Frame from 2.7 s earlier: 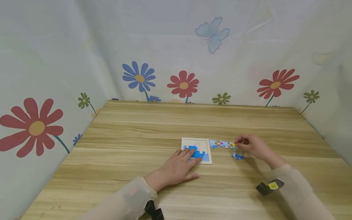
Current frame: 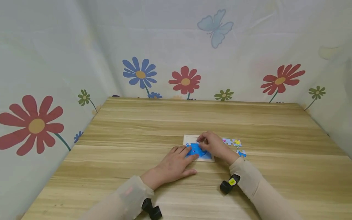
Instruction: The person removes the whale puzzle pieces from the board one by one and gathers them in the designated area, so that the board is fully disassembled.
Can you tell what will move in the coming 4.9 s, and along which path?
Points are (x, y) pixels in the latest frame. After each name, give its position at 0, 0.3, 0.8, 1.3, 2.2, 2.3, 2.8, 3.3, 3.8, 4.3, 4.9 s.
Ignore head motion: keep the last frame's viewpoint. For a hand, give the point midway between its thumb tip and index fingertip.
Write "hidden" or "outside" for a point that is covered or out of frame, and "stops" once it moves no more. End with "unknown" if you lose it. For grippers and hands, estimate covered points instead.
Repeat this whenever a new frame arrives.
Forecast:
blue cross-shaped puzzle piece: (197, 147) (198, 147) (197, 145) (200, 144) (215, 143) (217, 143) (224, 146) (228, 151) (230, 153) stops
right hand: (194, 142) (195, 142) (195, 140) (198, 138) (212, 135) (213, 135) (221, 139) (224, 143) stops

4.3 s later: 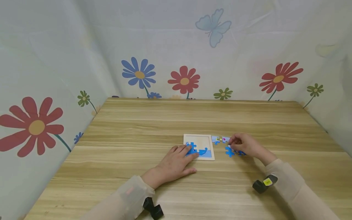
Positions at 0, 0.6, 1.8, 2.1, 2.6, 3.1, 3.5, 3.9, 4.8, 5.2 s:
blue whale-head puzzle piece: (191, 145) (191, 145) (191, 145) (191, 145) (191, 145) (191, 145) (190, 146) (190, 145) (191, 143) (197, 140)
right hand: (225, 144) (225, 142) (212, 133) (207, 134) (197, 137) (191, 140) (189, 143) (190, 142) (190, 139) (195, 137)

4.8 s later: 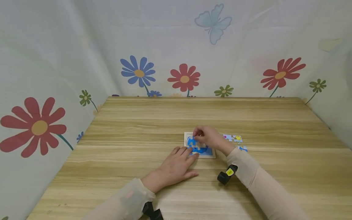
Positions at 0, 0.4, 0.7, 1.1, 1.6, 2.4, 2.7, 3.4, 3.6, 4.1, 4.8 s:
blue whale-head puzzle piece: (191, 141) (196, 139) (199, 138) (206, 137) (215, 139) (220, 146) (219, 147) (218, 148) (218, 148) (217, 148) (218, 151)
right hand: (190, 137) (195, 135) (198, 134) (205, 133) (214, 135) (217, 141) (217, 143) (216, 143) stops

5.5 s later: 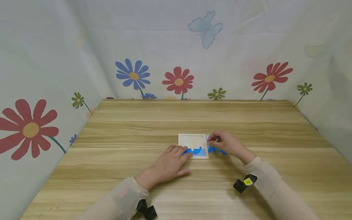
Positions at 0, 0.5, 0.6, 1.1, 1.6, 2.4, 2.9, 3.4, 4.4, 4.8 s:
light blue corner puzzle piece: (201, 153) (201, 153) (201, 153) (201, 152) (201, 152) (201, 152) (203, 148) (210, 146) (229, 152) (235, 155)
right hand: (204, 142) (200, 145) (199, 145) (197, 148) (197, 147) (198, 146) (200, 143) (206, 140) (223, 145) (229, 148)

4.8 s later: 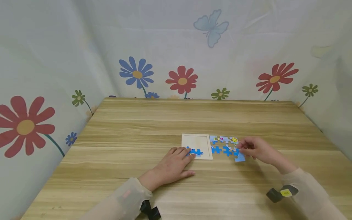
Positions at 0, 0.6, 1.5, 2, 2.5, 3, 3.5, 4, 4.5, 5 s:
right hand: (234, 149) (236, 155) (237, 149) (226, 144) (216, 144) (202, 146) (196, 149) stops

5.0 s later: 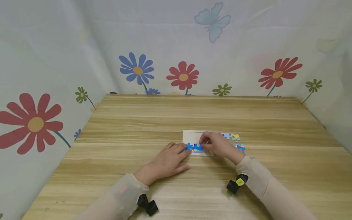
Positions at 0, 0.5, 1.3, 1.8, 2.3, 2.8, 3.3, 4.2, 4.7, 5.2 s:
blue and white whale-belly puzzle piece: (198, 148) (201, 145) (211, 142) (220, 146) (228, 150) (231, 156) stops
right hand: (197, 144) (200, 141) (211, 138) (218, 140) (225, 144) (228, 150) (229, 152) (227, 153) (226, 150) (219, 143)

